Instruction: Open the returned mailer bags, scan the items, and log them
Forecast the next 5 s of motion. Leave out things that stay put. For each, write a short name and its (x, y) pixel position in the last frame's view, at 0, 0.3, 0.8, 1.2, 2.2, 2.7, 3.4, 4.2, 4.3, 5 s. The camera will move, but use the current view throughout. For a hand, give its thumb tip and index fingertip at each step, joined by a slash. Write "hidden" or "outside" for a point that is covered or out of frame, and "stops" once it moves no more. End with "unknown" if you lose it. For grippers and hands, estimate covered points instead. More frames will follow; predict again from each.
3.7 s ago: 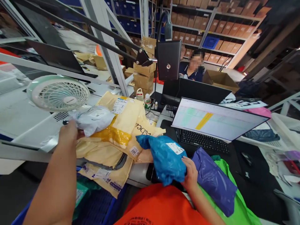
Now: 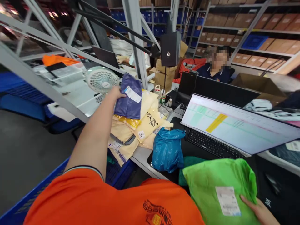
purple mailer bag: (129, 97) (134, 100) (137, 102) stops
lime green mailer bag: hidden (210, 173) (225, 181) (239, 199) (231, 197) (275, 216) (269, 212) (264, 217) (260, 213) (260, 204)
dark green mailer bag: (188, 166) (188, 166) (188, 166) (201, 174) (237, 178) (240, 192) (263, 194) stops
left hand: (128, 92)/(120, 92) (145, 99)/(137, 93) (182, 160)/(180, 150) (203, 173)/(198, 158) (200, 186)/(204, 178) (214, 197)/(213, 188) (216, 190)/(213, 184) (206, 181)/(205, 179) (207, 181)/(203, 178) (208, 184)/(204, 180)

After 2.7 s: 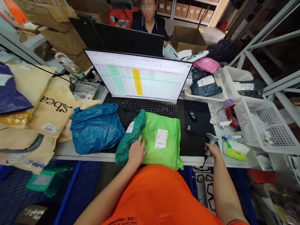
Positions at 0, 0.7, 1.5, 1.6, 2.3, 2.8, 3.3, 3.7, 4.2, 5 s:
lime green mailer bag: (162, 140) (161, 138) (162, 142) (161, 141) (161, 138) (160, 139) (162, 139) (149, 135) (139, 137) (136, 137)
dark green mailer bag: (130, 137) (113, 120) stops
grey barcode scanner: (211, 142) (175, 147) (205, 138) (208, 138) hidden hidden (210, 144) stops
thin black cutting tool: hidden hidden hidden hidden hidden hidden hidden (187, 130) (189, 131) (181, 140)
left hand: (143, 148)/(143, 142) (146, 142)/(145, 139) (141, 139)/(140, 138) (142, 139)/(139, 138) (142, 141)/(141, 139) (141, 143)/(139, 141) (139, 141)/(142, 142) (141, 135)/(140, 140) (122, 140)/(120, 140) (132, 106)/(131, 108)
right hand: (205, 138)/(204, 140) (178, 156)/(179, 155) unknown

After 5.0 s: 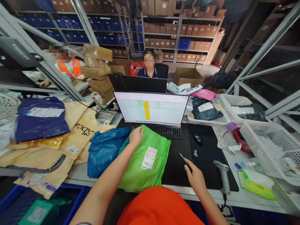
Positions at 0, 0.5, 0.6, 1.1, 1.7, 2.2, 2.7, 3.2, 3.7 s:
lime green mailer bag: (144, 159) (140, 165) (138, 169) (134, 171) (122, 179) (114, 189) (114, 194) (120, 175) (128, 169)
thin black cutting tool: (186, 162) (167, 147) (181, 151) (198, 164) stops
left hand: (142, 130)/(142, 132) (121, 160)/(120, 169) (112, 167)/(111, 177) (113, 169)/(110, 180) (111, 180)/(118, 178) (109, 169)/(111, 163) (117, 174)/(115, 176) (91, 156)/(92, 161) (116, 159)/(111, 166)
right hand: (185, 165)/(183, 158) (175, 156)/(168, 147) (187, 158)/(182, 150) (152, 163)/(148, 154) (121, 174)/(114, 168) (124, 170)/(117, 172) (117, 187)/(114, 188) (124, 203)/(128, 197) (131, 181)/(117, 172)

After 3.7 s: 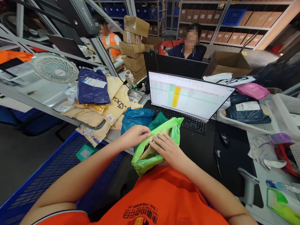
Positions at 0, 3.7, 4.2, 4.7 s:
lime green mailer bag: (157, 147) (191, 138) stops
grey barcode scanner: (248, 185) (214, 169) (232, 172) (252, 175)
cream item in frosted bag: (152, 147) (182, 149) (184, 154) (191, 152)
left hand: (152, 136)/(146, 140) (169, 150)/(165, 150) (164, 143)/(167, 149) (179, 144)/(178, 146)
right hand: (160, 158)/(150, 146) (211, 177)/(214, 179) unknown

